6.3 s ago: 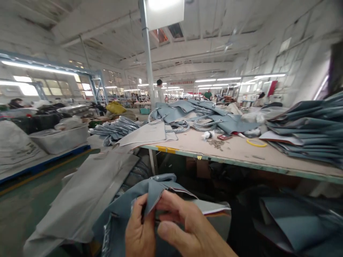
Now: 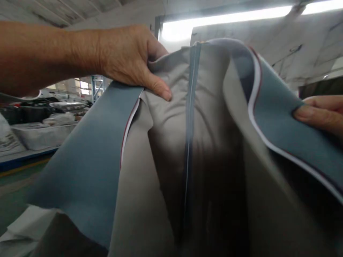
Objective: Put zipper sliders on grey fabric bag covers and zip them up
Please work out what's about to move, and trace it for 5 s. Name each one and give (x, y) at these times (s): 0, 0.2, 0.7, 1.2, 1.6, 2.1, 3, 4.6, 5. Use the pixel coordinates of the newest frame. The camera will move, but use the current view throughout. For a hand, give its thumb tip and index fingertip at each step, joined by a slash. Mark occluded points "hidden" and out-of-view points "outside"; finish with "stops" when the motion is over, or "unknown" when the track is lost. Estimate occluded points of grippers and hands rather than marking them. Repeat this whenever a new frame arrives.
blue-grey bag cover with grey lining: (180, 157) (198, 200) (193, 217) (202, 208) (197, 192) (192, 187) (190, 188) (182, 183) (189, 182)
left hand: (168, 80)/(166, 78) (195, 135)/(191, 128) (199, 173)/(200, 176) (200, 174)/(203, 176) (204, 174)/(203, 180) (199, 174)/(198, 178) (196, 176)/(196, 180) (171, 144)/(171, 146) (193, 162)/(188, 167)

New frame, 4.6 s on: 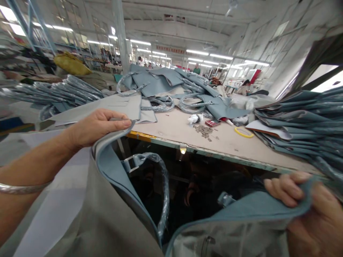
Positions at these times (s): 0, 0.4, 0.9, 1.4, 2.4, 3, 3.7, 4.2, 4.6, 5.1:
blue-grey bag cover with grey lining: (145, 232) (167, 197) (171, 175) (171, 176) (171, 174) (171, 173) (173, 171) (175, 171) stops
left hand: (133, 127)/(134, 132) (177, 156)/(168, 162) (178, 152)/(172, 158) (179, 154)/(173, 159) (180, 152)/(174, 158) (180, 152)/(175, 158) (181, 151)/(177, 156) (183, 148)/(177, 154) (182, 152)/(178, 153) (181, 150)/(177, 156)
right hand: (301, 179)/(284, 182) (194, 155)/(200, 166) (187, 152)/(193, 162) (185, 153)/(189, 163) (184, 152)/(190, 160) (183, 151)/(188, 159) (184, 149)/(188, 158) (184, 147)/(186, 157) (184, 150)/(187, 159) (185, 153)/(188, 160)

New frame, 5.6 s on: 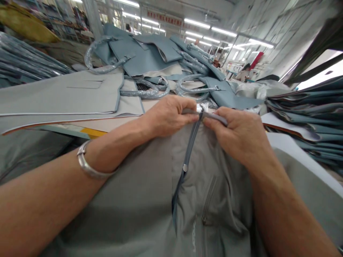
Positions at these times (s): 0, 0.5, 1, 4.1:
blue-grey bag cover with grey lining: (177, 196) (177, 226) outside hidden
silver zipper slider: (185, 168) (184, 175) (183, 183) hidden
left hand: (197, 118)/(193, 122) (218, 252)/(207, 220) outside unknown
right hand: (208, 121)/(215, 128) (196, 134)/(205, 136) (197, 137)/(203, 139) unknown

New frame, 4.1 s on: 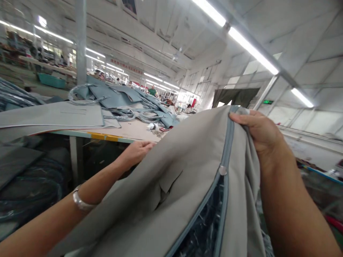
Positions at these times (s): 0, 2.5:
blue-grey bag cover with grey lining: (188, 200) (166, 230)
silver zipper slider: (223, 170) (191, 229)
left hand: (156, 141)/(155, 147) (172, 232)/(170, 230)

